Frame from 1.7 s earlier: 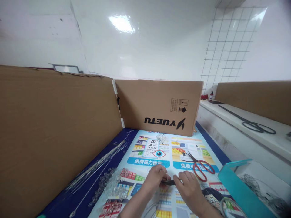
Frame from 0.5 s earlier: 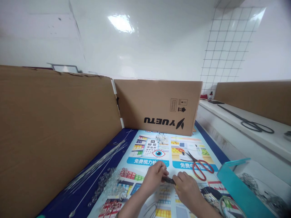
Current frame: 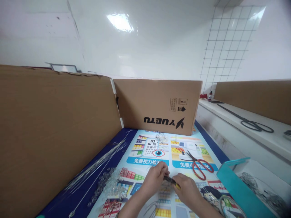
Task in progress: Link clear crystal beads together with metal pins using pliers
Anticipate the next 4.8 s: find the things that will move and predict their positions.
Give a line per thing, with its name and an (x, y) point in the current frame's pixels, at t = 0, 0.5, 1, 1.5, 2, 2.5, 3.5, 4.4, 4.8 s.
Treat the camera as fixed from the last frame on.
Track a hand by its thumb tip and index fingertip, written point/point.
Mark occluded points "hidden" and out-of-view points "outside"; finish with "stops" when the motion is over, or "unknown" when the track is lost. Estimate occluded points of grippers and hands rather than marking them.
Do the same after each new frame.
yellow-handled pliers: (172, 181) (173, 179) (176, 175) (176, 176) (176, 177) (175, 178) (173, 179) (171, 182) (174, 179)
bent metal pin piece: (164, 174) (161, 167) hidden hidden hidden hidden hidden hidden hidden
bent metal pin piece: hidden hidden hidden hidden hidden hidden outside (162, 215) (162, 185)
left hand: (166, 168)/(168, 173) (161, 164)/(163, 166) (164, 181)/(168, 182) (167, 211)/(166, 211) (154, 207)/(157, 209) (153, 213)/(156, 213) (155, 213)/(156, 212) (157, 211)/(160, 217) (159, 187)/(162, 189)
right hand: (176, 184)/(174, 184) (176, 182)/(174, 178) (177, 179)/(175, 173) (177, 179)/(175, 173) (176, 180)/(175, 174) (176, 181)/(174, 176) (175, 182)/(172, 177) (174, 185)/(171, 180) (176, 183)/(173, 177)

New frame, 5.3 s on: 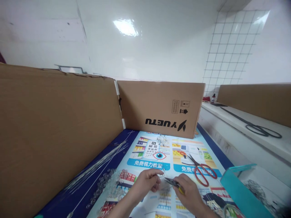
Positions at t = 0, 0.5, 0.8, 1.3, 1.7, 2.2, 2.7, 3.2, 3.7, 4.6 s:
yellow-handled pliers: (175, 183) (174, 185) (174, 185) (172, 187) (171, 189) (171, 188) (170, 189) (170, 189) (170, 191) (172, 187)
bent metal pin piece: (161, 179) (161, 179) (161, 180) (159, 181) (160, 183) (159, 182) (159, 183) (159, 184) (159, 184) (159, 179)
left hand: (159, 178)/(163, 175) (157, 179)/(161, 177) (159, 179)/(161, 178) (159, 174)/(158, 174) (160, 173)/(158, 174) (159, 173)/(157, 173) (159, 175)/(158, 175) (159, 176)/(158, 176) (159, 176)/(161, 176) (157, 172)/(157, 173)
right hand: (177, 187)/(174, 182) (176, 189)/(173, 183) (177, 188)/(173, 183) (177, 188)/(173, 181) (176, 187)/(172, 182) (176, 187)/(172, 181) (177, 187)/(172, 182) (176, 186)/(172, 183) (175, 191)/(173, 189) (176, 188)/(173, 183)

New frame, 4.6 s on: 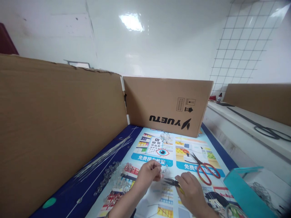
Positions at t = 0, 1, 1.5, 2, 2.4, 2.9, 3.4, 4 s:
yellow-handled pliers: (175, 183) (171, 187) (171, 187) (171, 188) (172, 189) (172, 188) (179, 178) (179, 178)
bent metal pin piece: (162, 174) (162, 182) (162, 182) (162, 180) (165, 179) (165, 171) hidden hidden
left hand: (161, 168)/(161, 168) (165, 170)/(164, 171) (166, 171)/(163, 172) (166, 171)/(165, 171) (166, 173)/(167, 173) (163, 168)/(164, 169) (168, 186)/(172, 187) (154, 204)/(158, 207)
right hand: (179, 184)/(176, 179) (178, 186)/(173, 181) (178, 185)/(173, 183) (175, 188)/(174, 187) (176, 192)/(174, 191) (176, 190)/(173, 186) (179, 179)/(178, 176) (178, 180)/(177, 176)

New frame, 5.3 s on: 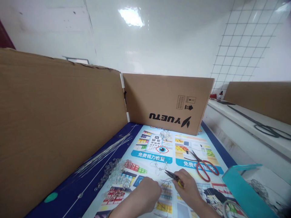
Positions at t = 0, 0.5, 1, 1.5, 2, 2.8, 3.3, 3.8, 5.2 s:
yellow-handled pliers: (176, 178) (176, 178) (176, 177) (176, 177) (176, 177) (176, 177) (175, 178) (173, 180) (171, 182)
bent metal pin piece: hidden (164, 184) (162, 178) (161, 183) (163, 179) (163, 178) (161, 174) (161, 176) (160, 177)
left hand: (154, 199)/(156, 198) (159, 185)/(163, 186) (161, 178)/(164, 177) (167, 177)/(163, 176) (166, 175)/(166, 169) (165, 172)/(166, 171) (161, 164)/(160, 170) (161, 166)/(160, 172) (161, 169)/(160, 173)

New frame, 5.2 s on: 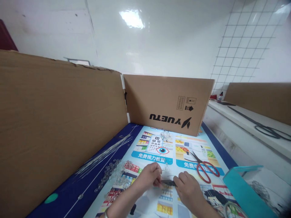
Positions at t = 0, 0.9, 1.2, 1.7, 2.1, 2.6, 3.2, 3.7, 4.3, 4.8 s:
yellow-handled pliers: (172, 183) (174, 181) (171, 185) (170, 186) (170, 186) (170, 187) (171, 188) (174, 185) (177, 179) (177, 179)
bent metal pin piece: (161, 178) (161, 176) (160, 181) (160, 182) (160, 183) (160, 184) (165, 181) (161, 169) hidden hidden
left hand: (162, 170)/(161, 174) (161, 173)/(160, 178) (162, 170)/(162, 176) (163, 171)/(164, 179) (163, 172)/(163, 179) (163, 173)/(163, 179) (163, 178)/(163, 183) (158, 172)/(159, 177) (162, 193)/(163, 192) (165, 209)/(168, 213)
right hand: (178, 183)/(176, 183) (179, 181)/(175, 179) (178, 184)/(172, 179) (177, 183)/(172, 180) (177, 184)/(172, 180) (177, 184)/(172, 182) (176, 190)/(172, 186) (177, 187)/(172, 182) (177, 181)/(175, 177) (177, 181)/(174, 177)

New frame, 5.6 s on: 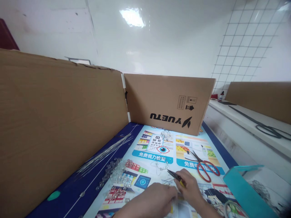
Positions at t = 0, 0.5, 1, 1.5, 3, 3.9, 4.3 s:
yellow-handled pliers: (178, 177) (179, 176) (178, 176) (178, 176) (173, 180) stops
bent metal pin piece: (176, 196) (166, 187) (164, 181) (165, 183) (162, 175) stops
left hand: (169, 201)/(174, 201) (166, 182)/(168, 183) (166, 171)/(169, 171) (166, 174)/(168, 176) (163, 166)/(161, 171) (163, 169)/(162, 173) (163, 169)/(162, 173)

